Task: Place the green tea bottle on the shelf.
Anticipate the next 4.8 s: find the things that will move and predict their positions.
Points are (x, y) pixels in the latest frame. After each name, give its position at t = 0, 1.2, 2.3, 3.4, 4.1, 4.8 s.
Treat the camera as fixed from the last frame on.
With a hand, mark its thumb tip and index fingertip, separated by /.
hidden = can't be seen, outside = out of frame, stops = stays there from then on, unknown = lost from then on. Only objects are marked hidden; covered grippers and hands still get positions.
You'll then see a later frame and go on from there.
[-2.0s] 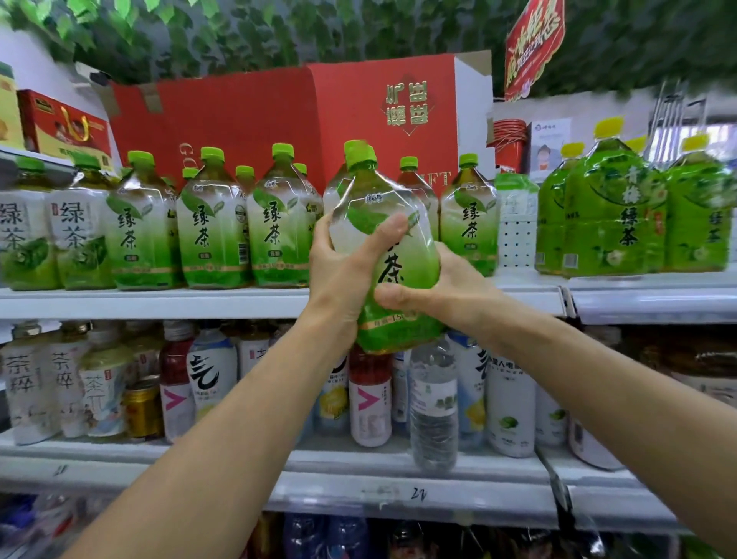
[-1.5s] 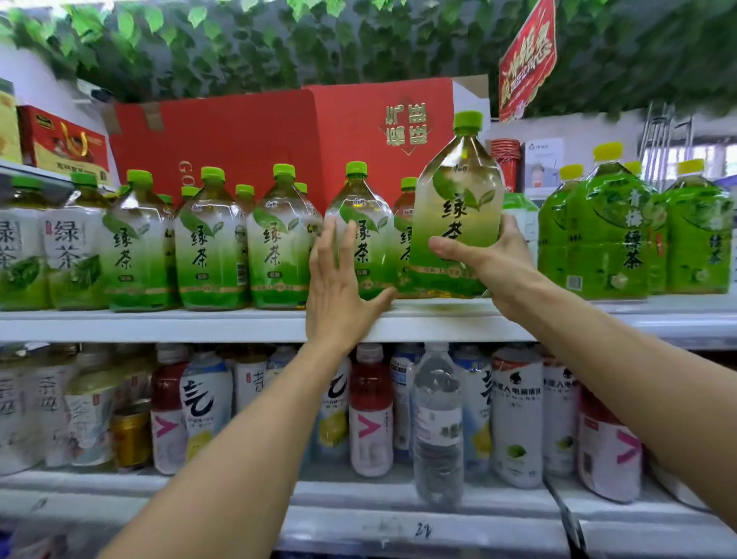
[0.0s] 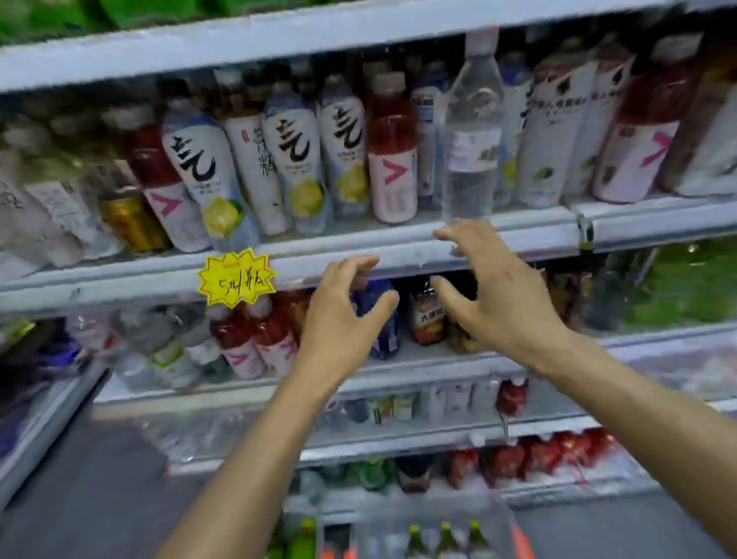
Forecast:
green tea bottle with green cap: (448, 545) outside outside (522, 372) hidden outside
green tea bottle with green cap: (416, 546) outside (402, 557) (403, 419) outside outside
left hand: (393, 293)/(380, 260) outside outside/(380, 531) (397, 332)/(380, 309) outside outside
right hand: (433, 275)/(437, 230) outside outside (497, 332)/(487, 310) outside outside

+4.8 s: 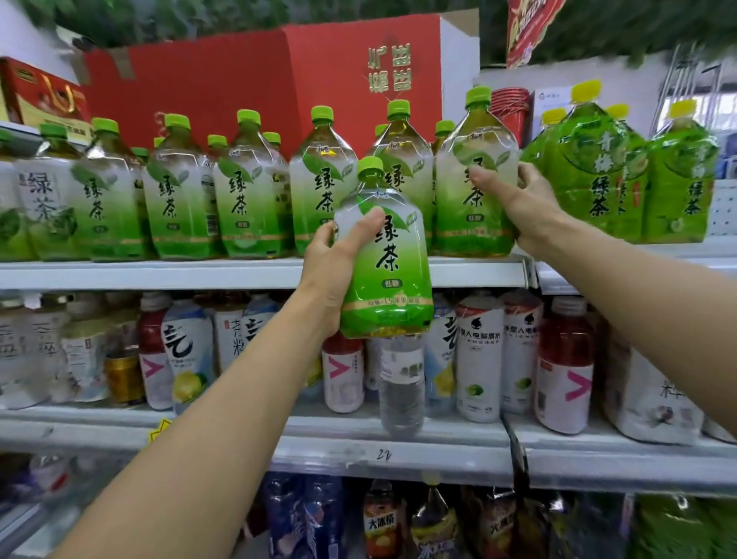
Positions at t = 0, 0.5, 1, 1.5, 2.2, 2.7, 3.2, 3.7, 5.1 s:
green tea bottle with green cap: (382, 254) (383, 253) (384, 256) (383, 256) (392, 258) (398, 240) (397, 238) (447, 156) (476, 183)
left hand: (389, 210)/(351, 223) (384, 215)/(343, 227) (388, 212)/(351, 226) (388, 215)/(351, 229) (398, 216)/(348, 228) (408, 189)/(359, 209) (406, 189)/(355, 209) (446, 112)/(409, 103) (424, 241)/(383, 170)
right hand: (465, 166)/(489, 165) (456, 223)/(495, 179) (463, 225)/(489, 191) (462, 227)/(486, 198) (464, 225)/(513, 183) (456, 223)/(508, 185) (459, 221)/(508, 182) (428, 210)/(458, 164) (457, 204)/(489, 183)

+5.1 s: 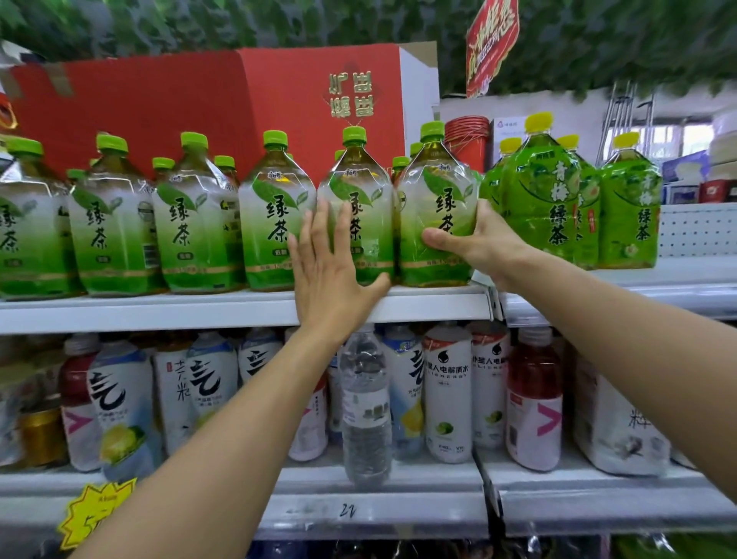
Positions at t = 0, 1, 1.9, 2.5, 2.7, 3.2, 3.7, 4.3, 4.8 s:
green tea bottle with green cap: hidden outside outside outside outside outside outside outside (291, 342)
left hand: (386, 271)/(339, 198) outside/(305, 518) outside outside outside outside outside (146, 547)/(223, 519) (262, 307)/(253, 256)
right hand: (418, 233)/(450, 210) outside/(365, 518) outside outside outside outside outside outside (226, 383)/(314, 315)

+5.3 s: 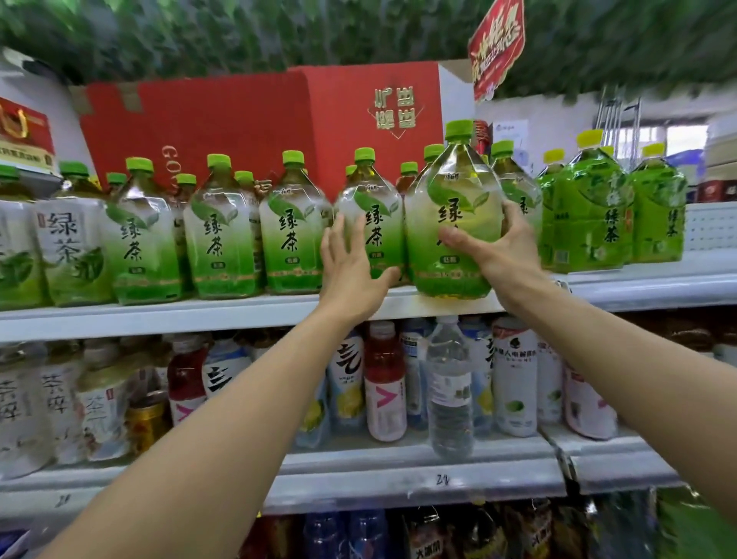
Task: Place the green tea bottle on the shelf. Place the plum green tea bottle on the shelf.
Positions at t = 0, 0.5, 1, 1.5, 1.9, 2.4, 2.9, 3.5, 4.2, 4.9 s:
green tea bottle with green cap: (456, 217) (449, 217) (440, 218) (443, 219) (438, 220) (436, 221) (445, 222) hidden hidden hidden
left hand: (397, 264)/(359, 207) (402, 280)/(358, 213) (398, 280)/(358, 212) (397, 279)/(358, 212) (397, 280)/(358, 213) (398, 280)/(359, 214) (406, 323)/(364, 269) outside outside outside
right hand: (436, 229)/(477, 200) (428, 239)/(472, 202) (427, 231)/(468, 204) (441, 263)/(454, 212) (435, 263)/(449, 213) (431, 263)/(449, 215) (433, 324)/(434, 282) outside/(329, 531) outside outside

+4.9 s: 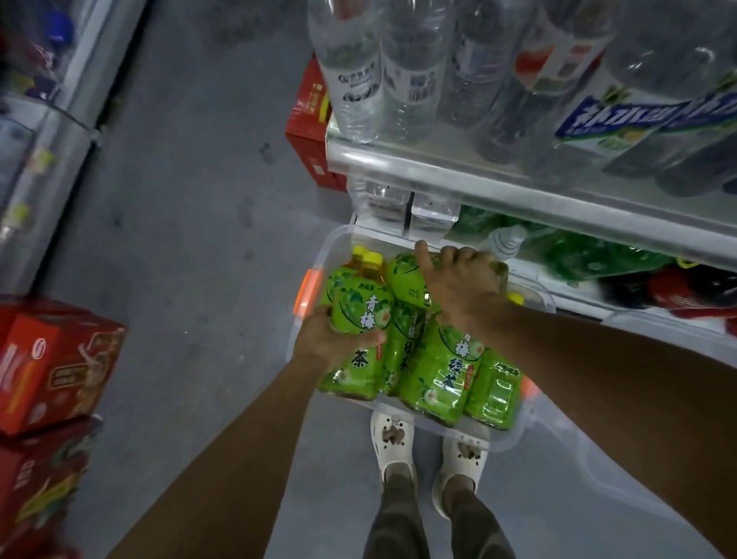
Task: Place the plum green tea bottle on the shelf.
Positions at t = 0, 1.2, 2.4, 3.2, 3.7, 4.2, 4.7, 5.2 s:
plum green tea bottle with yellow cap: (358, 328) outside hidden hidden hidden hidden hidden hidden

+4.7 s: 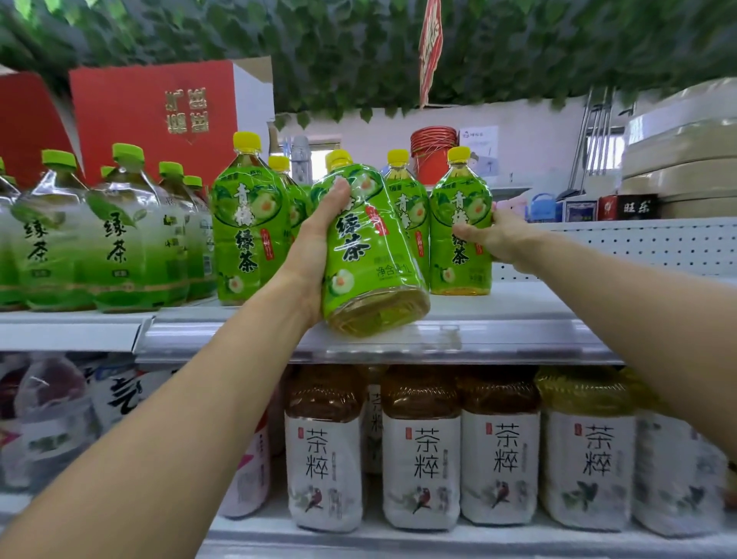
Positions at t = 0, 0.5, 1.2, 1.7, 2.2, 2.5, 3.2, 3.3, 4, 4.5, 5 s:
plum green tea bottle with yellow cap: (461, 226) (534, 220) (534, 220) (534, 220) (534, 220) (534, 220) hidden hidden hidden hidden hidden
plum green tea bottle with yellow cap: (366, 246) (394, 190) (549, 213) (531, 224) (526, 224) (536, 220) hidden hidden hidden hidden hidden
left hand: (353, 186)/(384, 210) (430, 145)/(394, 170) (466, 257)/(425, 208) (476, 287)/(445, 250) (479, 293)/(448, 270) (452, 261)/(430, 230) unknown
right hand: (440, 227)/(465, 222) (380, 268)/(410, 195) (510, 246)/(561, 210) (502, 251)/(567, 219) (503, 252)/(563, 224) (487, 258)/(516, 229) unknown

